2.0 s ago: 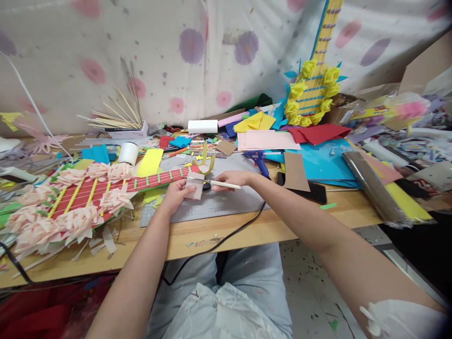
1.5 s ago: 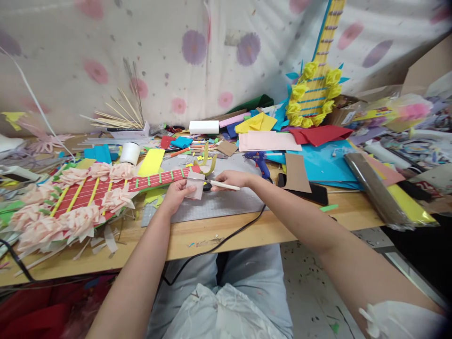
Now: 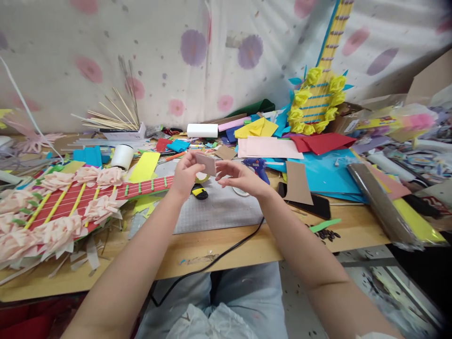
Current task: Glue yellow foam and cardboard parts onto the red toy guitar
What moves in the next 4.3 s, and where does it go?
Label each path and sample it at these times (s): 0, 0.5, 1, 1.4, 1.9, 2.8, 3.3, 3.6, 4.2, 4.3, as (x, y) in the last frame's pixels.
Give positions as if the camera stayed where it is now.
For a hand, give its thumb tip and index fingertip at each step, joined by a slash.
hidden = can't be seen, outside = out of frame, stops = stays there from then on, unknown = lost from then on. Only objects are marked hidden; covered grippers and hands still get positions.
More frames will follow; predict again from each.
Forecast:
small cardboard piece: (206, 164) (233, 158) (213, 167) (209, 170) stops
left hand: (204, 165)/(202, 156) (202, 159)/(194, 142) (203, 185)/(196, 159) (202, 183)/(196, 161) (203, 183)/(196, 162) (202, 183)/(193, 164) stops
right hand: (219, 183)/(212, 168) (239, 160)/(240, 162) (215, 168)/(214, 173) (211, 172)/(209, 168) (211, 180)/(207, 162) (207, 182)/(205, 152) (208, 182)/(202, 157) (207, 183)/(200, 159) stops

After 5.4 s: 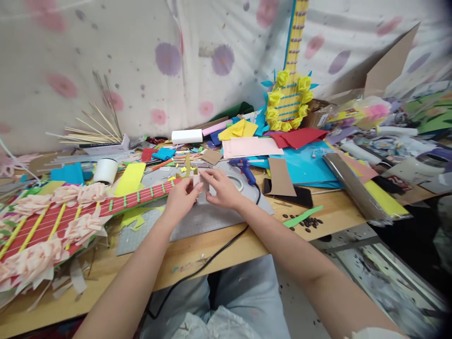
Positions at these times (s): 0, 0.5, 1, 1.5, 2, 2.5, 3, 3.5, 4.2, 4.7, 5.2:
small cardboard piece: (201, 186) (159, 181) (176, 189) stops
blue hot glue gun: (242, 167) (242, 166) (243, 156) (213, 182) (213, 182) (213, 182) (212, 183) (210, 185) (209, 188) (208, 189) (211, 185)
left hand: (202, 185)/(200, 186) (160, 182)/(159, 191) (173, 191)/(175, 197) stops
right hand: (206, 193)/(196, 171) (241, 171)/(250, 168) (233, 164)/(233, 164) (206, 189)/(212, 193) (205, 188)/(213, 193) (206, 188)/(215, 194) (206, 191)/(215, 195) (206, 195)/(216, 197) (205, 198)/(209, 198) (204, 200)/(208, 198) (205, 195)/(212, 196)

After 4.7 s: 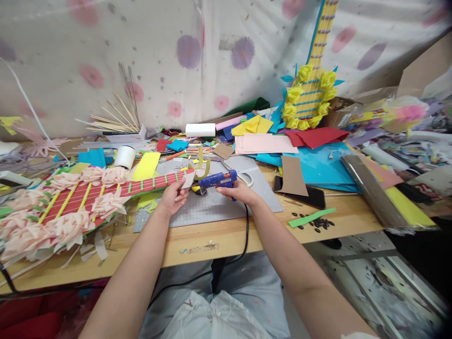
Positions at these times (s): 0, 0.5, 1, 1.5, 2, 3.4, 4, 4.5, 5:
small cardboard piece: (188, 180) (189, 180) (189, 180) (189, 180) (189, 180) (202, 182) (224, 175) (214, 157) (209, 161)
blue hot glue gun: (220, 179) (223, 176) (226, 174) (223, 176) (223, 176) (254, 161) stops
left hand: (185, 180)/(189, 183) (185, 180)/(187, 185) (186, 180)/(188, 185) (186, 180)/(188, 186) (186, 180)/(189, 185) (196, 177)/(198, 174) (205, 161)/(207, 156) (203, 182)/(196, 156) (201, 180)/(195, 158)
right hand: (216, 189)/(218, 189) (217, 185)/(222, 187) (218, 181)/(225, 185) (217, 186)/(223, 188) (217, 187)/(222, 188) (253, 172)/(261, 174) (233, 180)/(218, 169) (215, 163)/(212, 152) (212, 169)/(207, 157)

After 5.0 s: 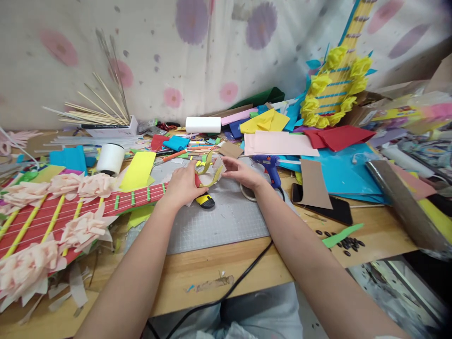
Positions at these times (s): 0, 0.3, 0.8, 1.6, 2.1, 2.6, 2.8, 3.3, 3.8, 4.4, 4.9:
right hand: (221, 176)/(214, 161) (220, 177)/(212, 162) (218, 177)/(210, 164) (217, 178)/(209, 165) (219, 183)/(208, 165) (217, 184)/(208, 168) stops

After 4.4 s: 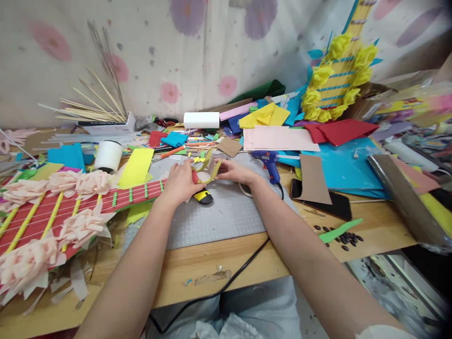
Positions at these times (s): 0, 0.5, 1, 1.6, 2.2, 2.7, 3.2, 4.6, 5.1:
left hand: (204, 185)/(196, 162) (205, 185)/(195, 162) (219, 176)/(209, 153) (220, 177)/(210, 158) (211, 166)/(216, 154) (206, 159)/(209, 161) (207, 161)/(210, 161) (212, 174)/(211, 172) (213, 173)/(211, 170)
right hand: (214, 181)/(204, 166) (214, 181)/(204, 165) (213, 181)/(202, 165) (213, 182)/(203, 164) (214, 183)/(204, 166) (213, 184)/(204, 166) (213, 184)/(205, 172) (214, 185)/(206, 157) (209, 182)/(200, 165)

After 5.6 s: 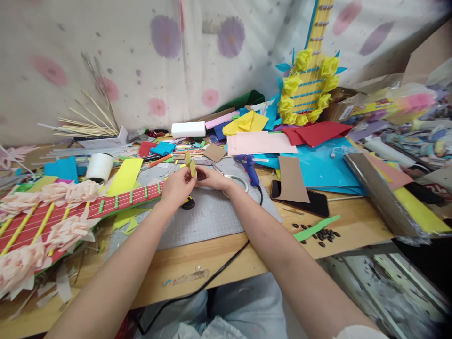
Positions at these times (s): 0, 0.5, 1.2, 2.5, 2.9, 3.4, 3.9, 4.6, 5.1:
blue hot glue gun: (247, 164) (247, 164) (245, 163) (223, 173) stops
right hand: (193, 187)/(185, 173) (204, 187)/(197, 167) (241, 169)/(244, 168) (220, 173)/(222, 185) (220, 174)/(223, 186) stops

